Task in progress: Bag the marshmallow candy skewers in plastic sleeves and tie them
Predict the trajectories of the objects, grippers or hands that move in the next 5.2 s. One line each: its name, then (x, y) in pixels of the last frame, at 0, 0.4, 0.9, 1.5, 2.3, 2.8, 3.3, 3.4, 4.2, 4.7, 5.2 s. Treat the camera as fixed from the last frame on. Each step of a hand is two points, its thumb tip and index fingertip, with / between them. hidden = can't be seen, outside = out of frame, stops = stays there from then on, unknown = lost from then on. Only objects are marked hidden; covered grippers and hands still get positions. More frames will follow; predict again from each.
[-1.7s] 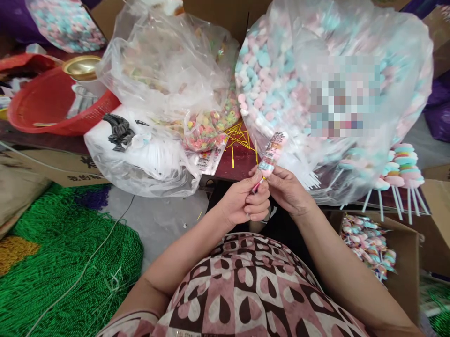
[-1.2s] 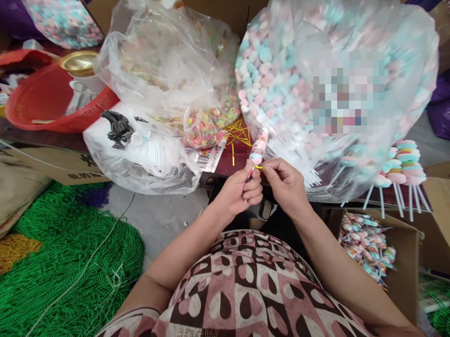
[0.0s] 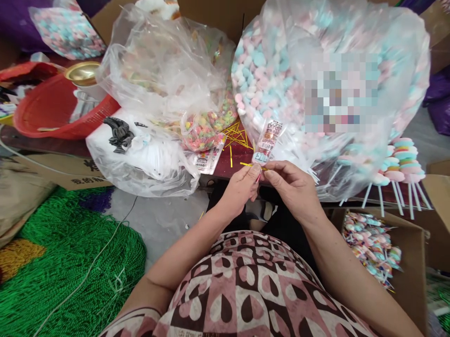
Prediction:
wrapped marshmallow skewer: (265, 148) (288, 169) (274, 155) (272, 152) (259, 170) (270, 167) (286, 187) (303, 192) hidden hidden hidden
gold twist tie: (252, 167) (271, 190) (266, 172) (265, 170) (259, 177) hidden hidden hidden hidden hidden hidden
left hand: (263, 163)/(260, 179) (275, 182)/(270, 203) (266, 162)/(265, 182) (266, 166)/(263, 184) (230, 145)/(276, 170) (267, 180)/(273, 176) (285, 181)/(277, 209) (303, 198)/(289, 222) (302, 192)/(302, 200) (245, 172)/(252, 176) (202, 158)/(198, 158)
right hand: (267, 171)/(264, 169) (270, 187)/(260, 168) (266, 173)/(268, 175) (267, 174)/(263, 178) (272, 172)/(269, 174) (271, 178)/(269, 182) (300, 185)/(289, 192) (327, 196)/(309, 201) unknown

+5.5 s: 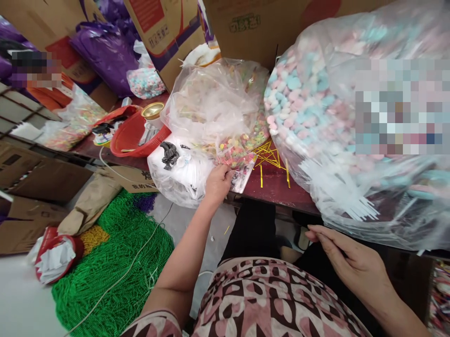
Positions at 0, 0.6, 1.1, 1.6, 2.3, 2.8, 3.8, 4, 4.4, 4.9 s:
printed clear plastic sleeve: (240, 173) (320, 206) (318, 205) (326, 215) (346, 206) (349, 209) (344, 212) (342, 214) (344, 218) (343, 227)
pastel marshmallow skewer: hidden hidden hidden outside outside outside (448, 244) (436, 246) (423, 247) (380, 244)
left hand: (232, 170)/(233, 176) (302, 210)/(298, 193) (297, 199)/(291, 210) (311, 205)/(305, 188) (331, 204)/(329, 204) (331, 207)/(328, 207) (329, 208)/(326, 210) (327, 210)/(327, 212) (327, 209)/(326, 212) (339, 219)/(335, 220)
right hand: (318, 240)/(309, 228) (318, 197)/(314, 197) (332, 199)/(329, 203) (360, 205)/(362, 229) outside outside outside outside outside (448, 282)/(427, 268)

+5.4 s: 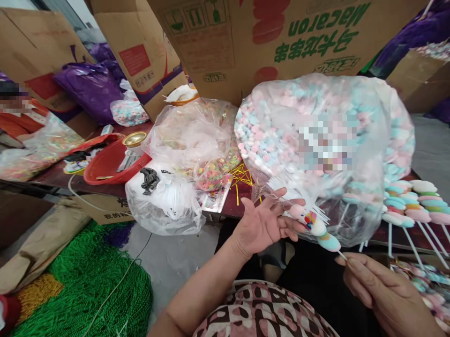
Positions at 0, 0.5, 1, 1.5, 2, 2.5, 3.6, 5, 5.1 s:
printed clear plastic sleeve: (290, 208) (273, 197) (260, 189) (264, 189) (264, 190) (266, 187) (264, 196) (276, 210) (275, 210)
pastel marshmallow skewer: (316, 227) (289, 223) (281, 218) (283, 215) (287, 217) (286, 214) (287, 221) (322, 198) (309, 195)
left hand: (244, 196)/(288, 190) (289, 208)/(292, 211) (275, 190)/(281, 197) (280, 196)/(286, 195) (267, 187)/(277, 191) (285, 199)/(291, 202) (279, 201)/(282, 200) (276, 198)/(270, 200) (281, 202)/(276, 201)
right hand: (346, 257)/(343, 271) (308, 253)/(303, 264) (300, 247)/(293, 258) (303, 244)/(293, 249) (309, 247)/(301, 245) (307, 242)/(295, 245) (307, 246)/(300, 251) (307, 223)/(304, 221) (299, 223)/(295, 219)

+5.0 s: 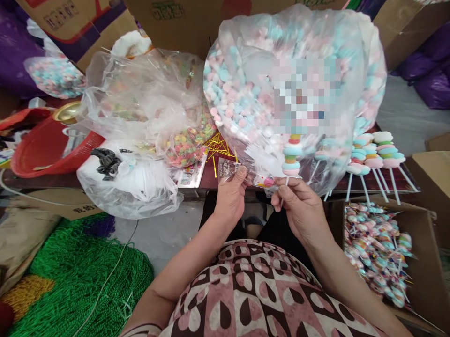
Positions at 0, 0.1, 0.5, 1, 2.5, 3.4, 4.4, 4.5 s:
pastel marshmallow skewer: (292, 157) (280, 157) (275, 152) (304, 160) (297, 197) (299, 199) (294, 201) (290, 206)
left hand: (249, 165)/(243, 168) (253, 168)/(249, 168) (253, 172)/(250, 178) (228, 161)/(232, 171) (235, 161)/(235, 167) (240, 161)/(238, 167) stops
right hand: (279, 185)/(276, 184) (271, 187)/(268, 184) (277, 183)/(272, 180) (299, 191)/(292, 188) (322, 220)/(314, 213) (326, 223)/(313, 219) (322, 221)/(308, 219) (317, 225)/(304, 225)

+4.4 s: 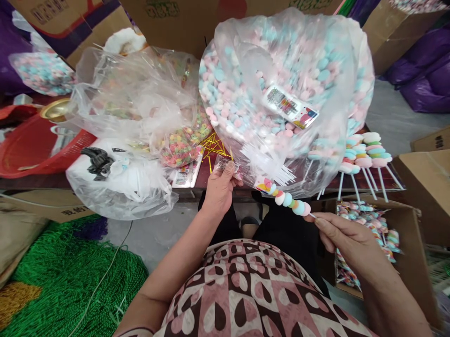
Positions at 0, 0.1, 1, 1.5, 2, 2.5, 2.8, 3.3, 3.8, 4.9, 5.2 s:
printed clear plastic sleeve: (245, 176) (245, 178) (250, 173) (237, 165) (235, 168) (232, 162) (227, 165) (243, 168) (246, 171) (247, 170) (242, 166)
pastel marshmallow skewer: (288, 200) (284, 205) (281, 188) (262, 195) (255, 189) (247, 177) (247, 181) (245, 172) (243, 167) (246, 168) (241, 163)
left hand: (236, 160)/(233, 166) (238, 161)/(233, 165) (239, 161)/(235, 166) (244, 164)/(246, 160) (252, 172)/(258, 174) (262, 176)/(264, 180) (243, 168)/(248, 160) (254, 173)/(259, 168) (259, 177)/(265, 178) (267, 177)/(271, 186) (261, 177)/(261, 190)
right hand: (314, 219)/(302, 217) (310, 223)/(298, 224) (299, 210)/(289, 209) (284, 214)/(277, 212) (273, 209)/(262, 207) (270, 207)/(261, 202) (274, 208)/(265, 207) (270, 204)/(260, 205) (267, 200)/(262, 205) (268, 204)/(258, 191) (279, 193)/(270, 193)

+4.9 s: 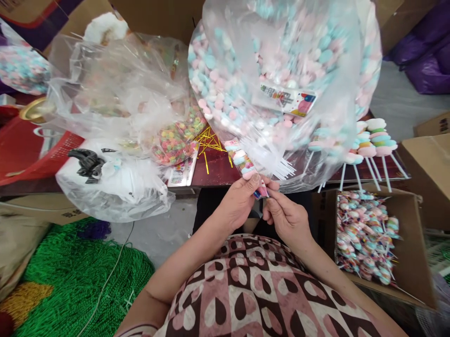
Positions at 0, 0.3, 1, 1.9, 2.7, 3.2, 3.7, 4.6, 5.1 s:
printed clear plastic sleeve: (245, 167) (238, 162) (256, 165) (163, 162) (193, 158) (202, 157) (212, 156) (239, 166) (231, 156)
pastel marshmallow skewer: (243, 164) (237, 159) (256, 165) (163, 162) (193, 158) (202, 157) (212, 156) (238, 168) (232, 158)
gold twist tie: hidden hidden hidden hidden (204, 169) (200, 168) (204, 170) (236, 188) (229, 175)
left hand: (265, 174)/(270, 182) (259, 174)/(259, 187) (248, 184)/(248, 195) (167, 173)/(180, 182) (199, 170)/(203, 178) unknown
right hand: (267, 201)/(256, 187) (279, 189)/(269, 189) (238, 177)/(242, 165) (205, 161)/(209, 163) (210, 171)/(209, 171) (214, 173)/(211, 174) (219, 173)/(216, 176) (235, 185)/(229, 181) (233, 175)/(230, 182)

